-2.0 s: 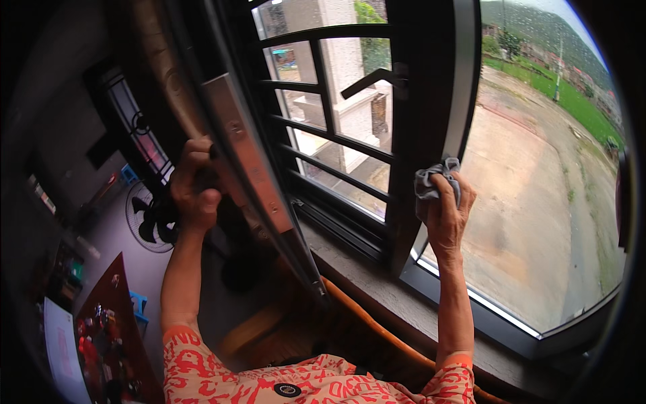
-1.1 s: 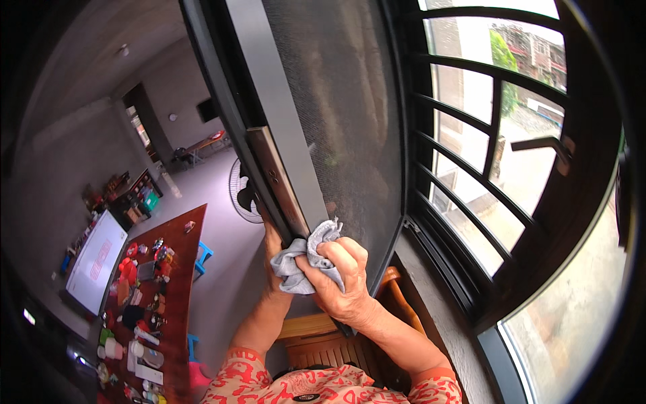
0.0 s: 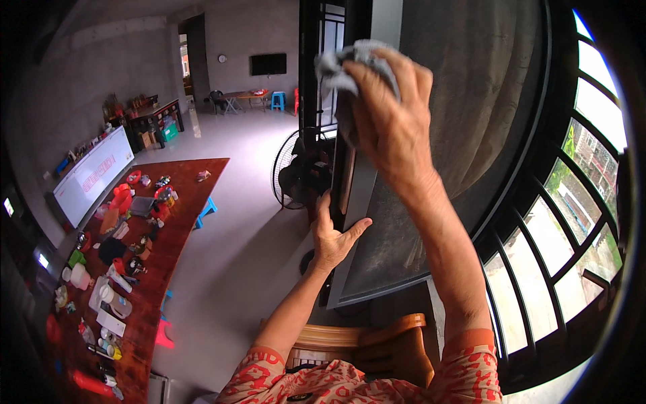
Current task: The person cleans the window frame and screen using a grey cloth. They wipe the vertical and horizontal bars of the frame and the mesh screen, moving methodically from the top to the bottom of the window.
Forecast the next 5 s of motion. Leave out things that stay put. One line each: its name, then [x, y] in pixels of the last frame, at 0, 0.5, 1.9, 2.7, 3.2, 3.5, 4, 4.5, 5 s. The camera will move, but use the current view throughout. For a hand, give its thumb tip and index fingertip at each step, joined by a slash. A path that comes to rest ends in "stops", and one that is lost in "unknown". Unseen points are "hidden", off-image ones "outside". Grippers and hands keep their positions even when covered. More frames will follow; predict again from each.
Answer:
grey cloth: [355, 76] [345, 161] [381, 56] [372, 119] [349, 175] [344, 206] [359, 164] [349, 222] [360, 178]
grey-framed mesh window screen: [449, 141] [449, 132] [449, 137] [448, 120] [438, 146] [438, 155] [438, 161] [438, 163] [445, 165]
left hand: [370, 220]/[334, 188] [367, 220]/[336, 187] [371, 222]/[337, 190] [371, 217]/[337, 185] [361, 216]/[335, 183] [347, 242]/[336, 218] [349, 241]/[336, 220] [344, 246]/[335, 220] [349, 250]/[340, 228]
right hand: [362, 97]/[349, 62] [346, 189]/[339, 168] [377, 56]/[371, 30] [375, 133]/[367, 103] [347, 191]/[338, 167] [342, 221]/[336, 199] [358, 181]/[359, 147] [347, 236]/[353, 212] [364, 197]/[361, 166]

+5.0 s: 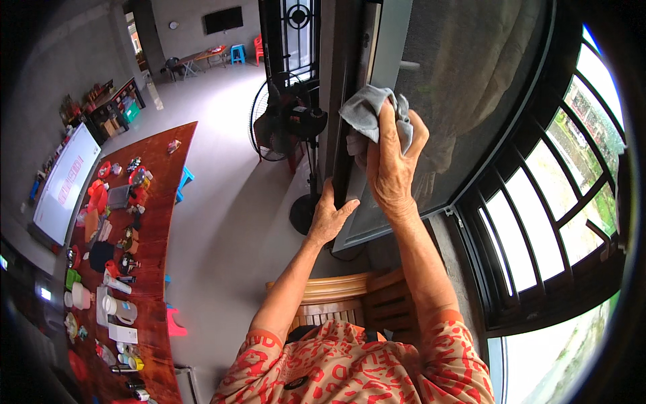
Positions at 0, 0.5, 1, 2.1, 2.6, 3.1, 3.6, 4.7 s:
grey cloth: [373, 119] [352, 186] [356, 163] [362, 161] [347, 203] [351, 167] [339, 225] [340, 178]
grey-framed mesh window screen: [454, 101] [455, 101] [455, 103] [429, 124] [423, 120] [432, 126] [439, 121] [435, 96]
left hand: [359, 200]/[343, 176] [352, 200]/[341, 179] [353, 202]/[339, 182] [343, 207]/[334, 183] [324, 199]/[335, 184] [312, 196]/[328, 184] [312, 206]/[315, 202] [350, 197]/[344, 173]
right hand: [378, 140]/[378, 104] [353, 201]/[339, 181] [357, 179]/[348, 152] [360, 179]/[371, 151] [341, 214]/[356, 196] [341, 185]/[336, 162] [337, 242]/[334, 221] [358, 154]/[356, 118]

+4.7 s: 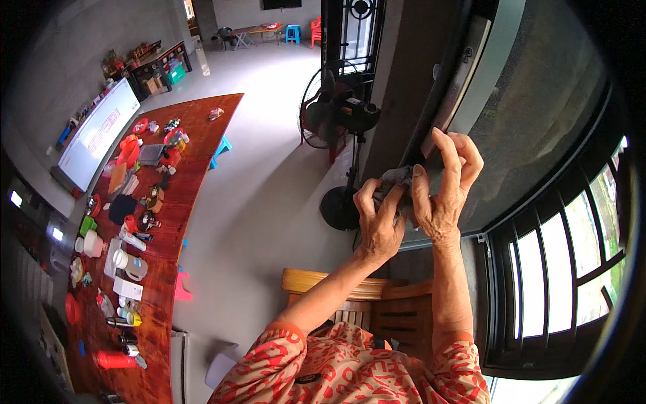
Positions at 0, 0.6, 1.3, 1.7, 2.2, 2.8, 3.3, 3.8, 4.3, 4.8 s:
grey cloth: [396, 188] [373, 224] [378, 192] [389, 161] [397, 160] [377, 216] [364, 211] [382, 207] [366, 211] [364, 221]
grey-framed mesh window screen: [515, 131] [515, 128] [524, 133] [529, 123] [519, 135] [513, 139] [506, 122] [504, 132] [489, 150] [489, 150]
left hand: [400, 208]/[402, 184] [367, 220]/[369, 201] [397, 189]/[399, 174] [410, 171]/[412, 145] [416, 170]/[422, 140] [385, 223]/[395, 205] [371, 204]/[363, 192] [379, 220]/[381, 202] [371, 225]/[354, 209] [370, 240]/[370, 227]
right hand: [424, 170]/[434, 134] [415, 162]/[429, 142] [416, 185]/[440, 160] [413, 185]/[439, 162] [415, 185]/[442, 163] [417, 186]/[445, 163] [399, 167]/[423, 135] [406, 176]/[425, 135] [420, 240]/[432, 212] [409, 270]/[411, 247]

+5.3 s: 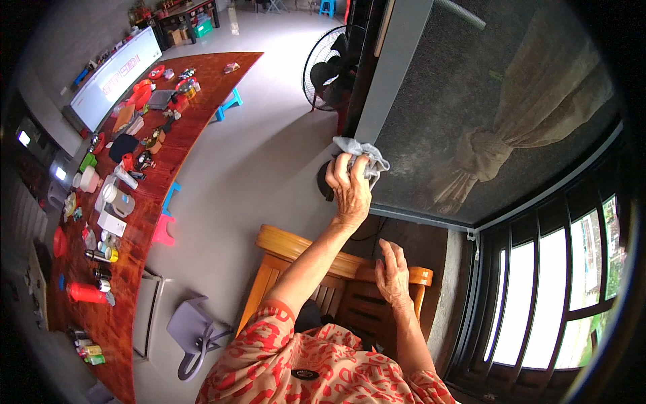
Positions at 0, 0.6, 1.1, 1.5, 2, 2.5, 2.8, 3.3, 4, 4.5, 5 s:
grey cloth: [361, 160] [347, 201] [343, 194] [339, 201] [353, 237] [338, 191] [339, 195] [347, 202] [385, 214] [332, 212] [369, 217]
grey-framed mesh window screen: [485, 116] [485, 116] [476, 130] [477, 128] [475, 135] [475, 135] [457, 130] [447, 118] [451, 111] [456, 115] [466, 117]
left hand: [359, 172]/[364, 155] [346, 213]/[347, 199] [333, 193]/[326, 176] [333, 200]/[327, 186] [340, 240]/[348, 233] [347, 174]/[330, 144] [352, 167]/[346, 151] [348, 166]/[340, 143] [344, 166]/[334, 140] [343, 164]/[333, 140] [339, 163]/[332, 140]
right hand: [383, 262]/[383, 240] [380, 275]/[380, 256] [386, 279]/[385, 262] [384, 283]/[382, 268] [346, 262]/[353, 234] [328, 206]/[343, 187] [328, 204]/[340, 190] [335, 213]/[352, 197] [380, 227]/[392, 210] [333, 211]/[348, 211] [375, 213]/[380, 213]

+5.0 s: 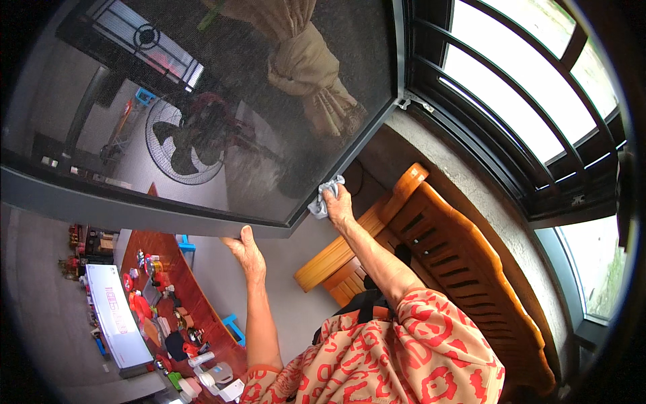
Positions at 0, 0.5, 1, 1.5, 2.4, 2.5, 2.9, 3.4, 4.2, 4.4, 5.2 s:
grey cloth: [325, 198] [365, 145] [391, 112] [362, 146] [392, 112] [391, 113] [365, 142] [334, 181] [296, 233] [311, 219] [287, 231]
grey-framed mesh window screen: [217, 111] [233, 84] [238, 84] [226, 97] [227, 80] [228, 86] [219, 94] [201, 136] [199, 141] [201, 141] [199, 128]
left hand: [245, 226]/[226, 217] [241, 235]/[218, 230] [238, 242]/[214, 239] [243, 233]/[219, 228] [241, 240]/[218, 235] [240, 242]/[217, 239] [244, 233]/[223, 229] [250, 225]/[226, 218] [252, 219]/[234, 214] stops
right hand: [325, 191]/[328, 185] [362, 148]/[375, 127] [387, 116]/[391, 101] [354, 158]/[362, 135] [395, 103]/[393, 107] [393, 104]/[390, 106] [365, 134]/[363, 134] [330, 175]/[332, 172] [293, 232]/[295, 224] [312, 229]/[320, 207] [287, 235]/[288, 220]

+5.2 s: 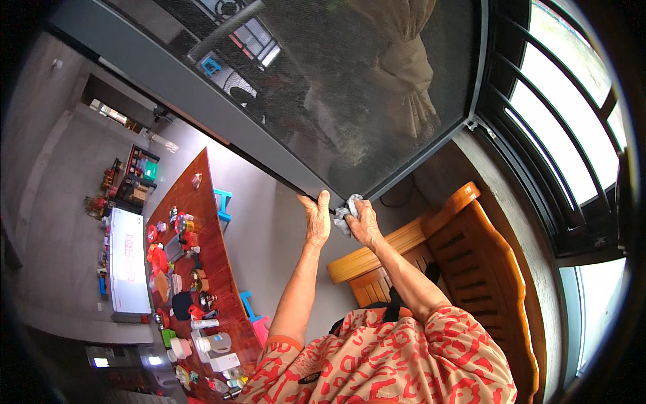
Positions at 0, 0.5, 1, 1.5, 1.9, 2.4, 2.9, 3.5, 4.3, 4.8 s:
grey cloth: [347, 213] [331, 197] [335, 199] [299, 173] [277, 164] [289, 176] [266, 157] [257, 118] [152, 50] [230, 105]
grey-framed mesh window screen: [328, 86] [344, 77] [353, 69] [341, 53] [351, 41] [344, 23] [341, 21] [321, 17] outside outside
left hand: [323, 190]/[308, 181] [306, 195]/[316, 183] [312, 193]/[316, 185] [272, 180]/[282, 157] [264, 182]/[281, 155] [262, 185]/[290, 158] [268, 183]/[278, 155] [256, 156]/[241, 131] [272, 151]/[246, 131] [264, 152]/[249, 125]
right hand: [346, 217]/[350, 203] [333, 202]/[337, 178] [338, 202]/[343, 177] [311, 174]/[300, 147] [283, 172]/[266, 160] [293, 182]/[277, 169] [267, 177]/[247, 169] [266, 139]/[258, 92] [173, 65]/[125, 36] [255, 117]/[204, 88]

